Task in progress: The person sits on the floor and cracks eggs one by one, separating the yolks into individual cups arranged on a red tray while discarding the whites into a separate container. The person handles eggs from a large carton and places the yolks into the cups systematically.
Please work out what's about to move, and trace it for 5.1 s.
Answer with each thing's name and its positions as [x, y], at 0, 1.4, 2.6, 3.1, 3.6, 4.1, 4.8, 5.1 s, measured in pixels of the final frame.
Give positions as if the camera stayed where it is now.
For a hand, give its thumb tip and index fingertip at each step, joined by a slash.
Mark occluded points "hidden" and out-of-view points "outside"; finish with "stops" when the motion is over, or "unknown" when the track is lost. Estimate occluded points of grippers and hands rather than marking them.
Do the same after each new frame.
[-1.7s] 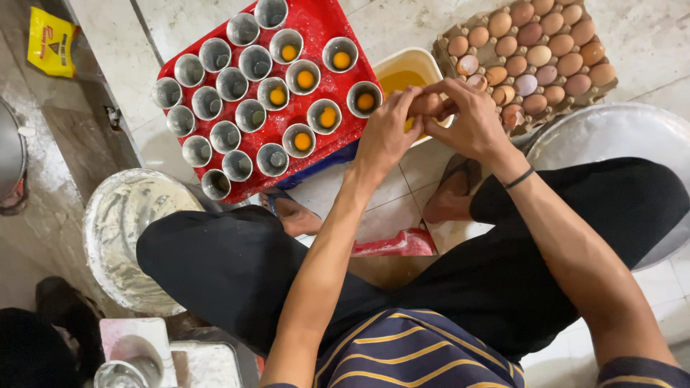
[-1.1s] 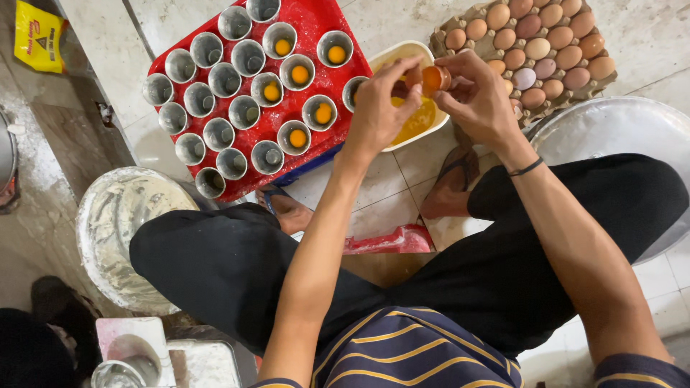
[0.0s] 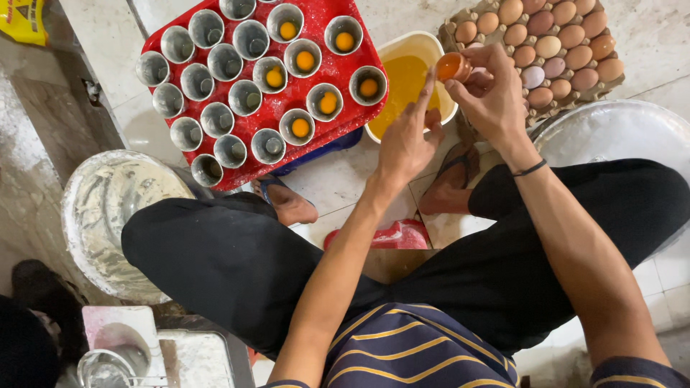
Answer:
brown egg: [452, 67] [239, 36] [516, 38] [497, 38] stops
brown egg: [524, 56] [524, 56] hidden [522, 54] [456, 106] [448, 92] [449, 74] [449, 71]
left hand: [438, 125]/[430, 70] [242, 106]/[231, 101] [468, 38]/[473, 25] [401, 138]/[407, 126] [400, 137]/[405, 122] [440, 102]/[450, 72] [440, 87]/[447, 64] [434, 71]/[442, 53]
right hand: [449, 78]/[465, 60] [246, 47]/[234, 31] [505, 49]/[513, 38] [512, 52]/[519, 44] [444, 113]/[446, 92] [454, 76]/[449, 73] [445, 90]/[450, 58] [448, 88]/[451, 54]

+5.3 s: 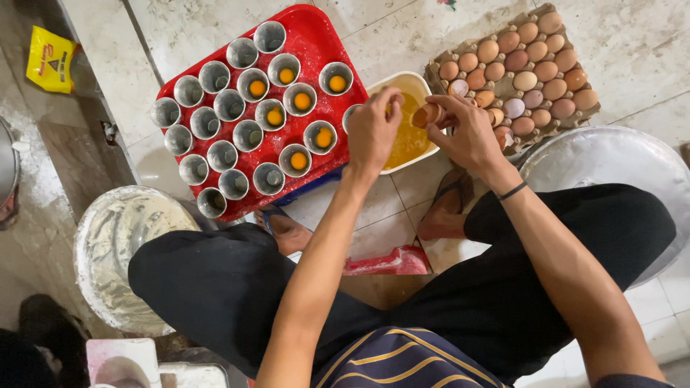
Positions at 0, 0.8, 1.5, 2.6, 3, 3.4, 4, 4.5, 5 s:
brown egg: [426, 115] [420, 116] [430, 105] [436, 104] [364, 122] [363, 116] [420, 112] [506, 87] [506, 87]
pale lilac egg: [513, 108] [513, 108] [513, 108] [513, 108] [513, 108] [513, 108] [513, 108] [518, 108] [457, 128]
left hand: [397, 106]/[402, 93] [407, 143]/[414, 105] [403, 162]/[403, 144] [390, 168]/[386, 168] [384, 171]/[382, 175] [379, 169]/[377, 168] [403, 118]/[401, 110] [403, 172]/[406, 154] [388, 174]/[392, 160]
right hand: [427, 127]/[427, 99] [424, 130]/[418, 100] [428, 123]/[433, 90] [429, 115]/[441, 87] [364, 137]/[358, 110] [362, 130]/[353, 108] [411, 127]/[416, 102] [514, 119]/[524, 99] [447, 139]/[453, 114]

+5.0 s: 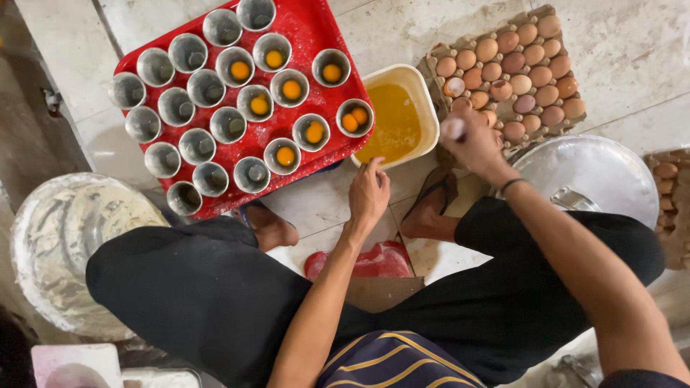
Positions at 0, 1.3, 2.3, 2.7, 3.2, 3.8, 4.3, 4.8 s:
pale lilac egg: [453, 129] [419, 140] [435, 121] [440, 114] [434, 115] [438, 111] stops
left hand: [379, 174]/[384, 159] [415, 152]/[415, 130] [425, 128]/[425, 106] [400, 123]/[397, 96] [412, 148]/[427, 92] [409, 154]/[421, 105] [408, 173]/[405, 131] [386, 173]/[385, 140]
right hand: [441, 140]/[449, 115] [420, 156]/[420, 121] [439, 135]/[432, 102] [442, 123]/[442, 91] [439, 126]/[438, 91] [440, 122]/[447, 90] [440, 122]/[446, 96] [433, 123]/[448, 94]

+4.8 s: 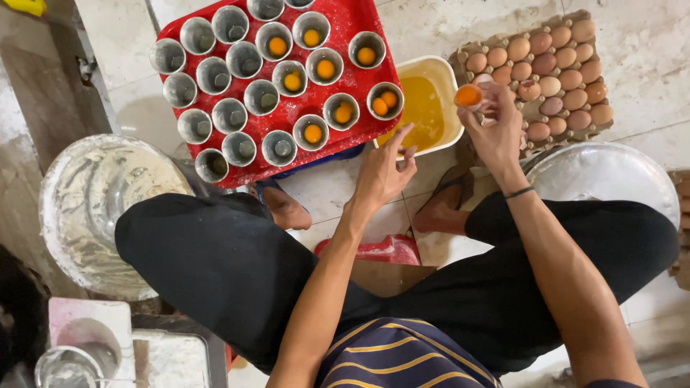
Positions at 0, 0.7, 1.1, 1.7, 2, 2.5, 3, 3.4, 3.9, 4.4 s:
pale lilac egg: [469, 97] [339, 106] [313, 121] [439, 101] [537, 84] [536, 108] stops
brown egg: [538, 131] [538, 131] [538, 131] [538, 131] [538, 131] [538, 130] [479, 118] [457, 130] [460, 128] [450, 112]
left hand: [411, 155]/[412, 124] [404, 165]/[398, 164] [397, 185]/[401, 172] [420, 113]/[408, 90] [498, 95]/[503, 57] [418, 164]/[422, 142] [409, 157]/[410, 137] [405, 161]/[408, 142] [418, 157]/[423, 139] [444, 122]/[452, 95]
right hand: [462, 110]/[480, 82] [334, 127]/[339, 93] [319, 133]/[298, 117] [437, 121]/[444, 87] [518, 107]/[535, 77] [529, 131]/[551, 107] [502, 114]/[480, 102] [450, 135]/[451, 115] [451, 136]/[452, 115] [452, 115]/[453, 94]

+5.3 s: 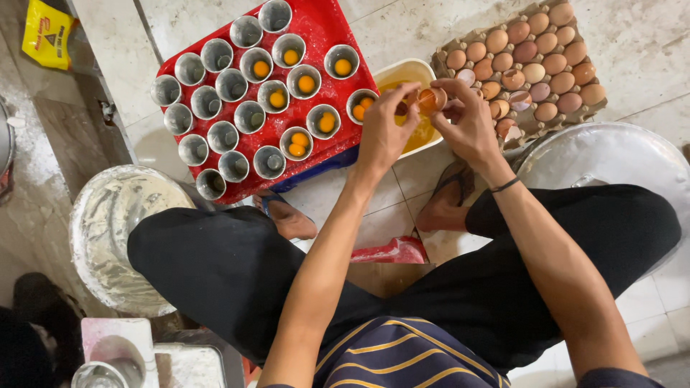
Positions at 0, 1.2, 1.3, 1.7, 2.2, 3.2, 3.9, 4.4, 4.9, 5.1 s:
brown egg: [429, 100] [434, 93] [434, 93] [434, 90] [423, 95] [327, 53] [470, 92] [526, 118] stops
brown egg: [546, 111] [546, 111] [546, 111] [546, 111] [546, 111] [546, 111] [546, 111] [548, 114] [541, 97] [462, 119]
left hand: [414, 107]/[421, 80] [416, 125]/[417, 83] [418, 126]/[421, 84] [423, 147]/[422, 99] [375, 139]/[366, 110] [328, 128]/[323, 120] [430, 113]/[427, 83] [405, 152]/[406, 129] [396, 157]/[397, 138] [398, 161]/[399, 144]
right hand: [434, 113]/[431, 83] [438, 104]/[435, 79] [438, 103]/[436, 78] [431, 102]/[441, 79] [419, 106]/[436, 83] [333, 63]/[337, 45] [465, 105]/[477, 83] [542, 123]/[547, 111] [540, 95]/[535, 89] [455, 124]/[466, 99]

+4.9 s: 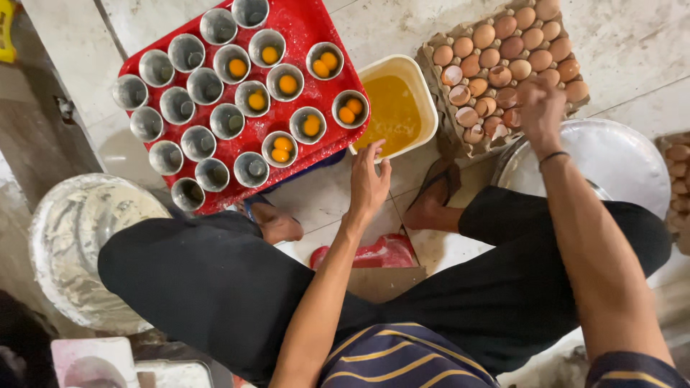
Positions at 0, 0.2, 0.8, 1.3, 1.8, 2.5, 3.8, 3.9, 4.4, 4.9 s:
brown egg: [528, 95] [450, 118] [430, 126] [411, 115] [415, 107] [423, 95] [395, 68] [362, 55] [253, 42] [312, 62]
left hand: [386, 160]/[386, 141] [387, 163]/[388, 146] [392, 159]/[394, 139] [408, 126]/[405, 107] [402, 118]/[409, 95] [385, 104]/[387, 86] [376, 127]/[355, 92] [340, 116]/[327, 98] [256, 115]/[246, 109] [296, 70]/[285, 57]
right hand: [527, 93]/[522, 86] [444, 123]/[454, 97] [420, 128]/[426, 110] [410, 126]/[411, 100] [410, 123]/[411, 90] [423, 105]/[425, 80] [398, 76]/[399, 54] [364, 69]/[366, 43] [261, 48]/[245, 33] [314, 71]/[317, 55]

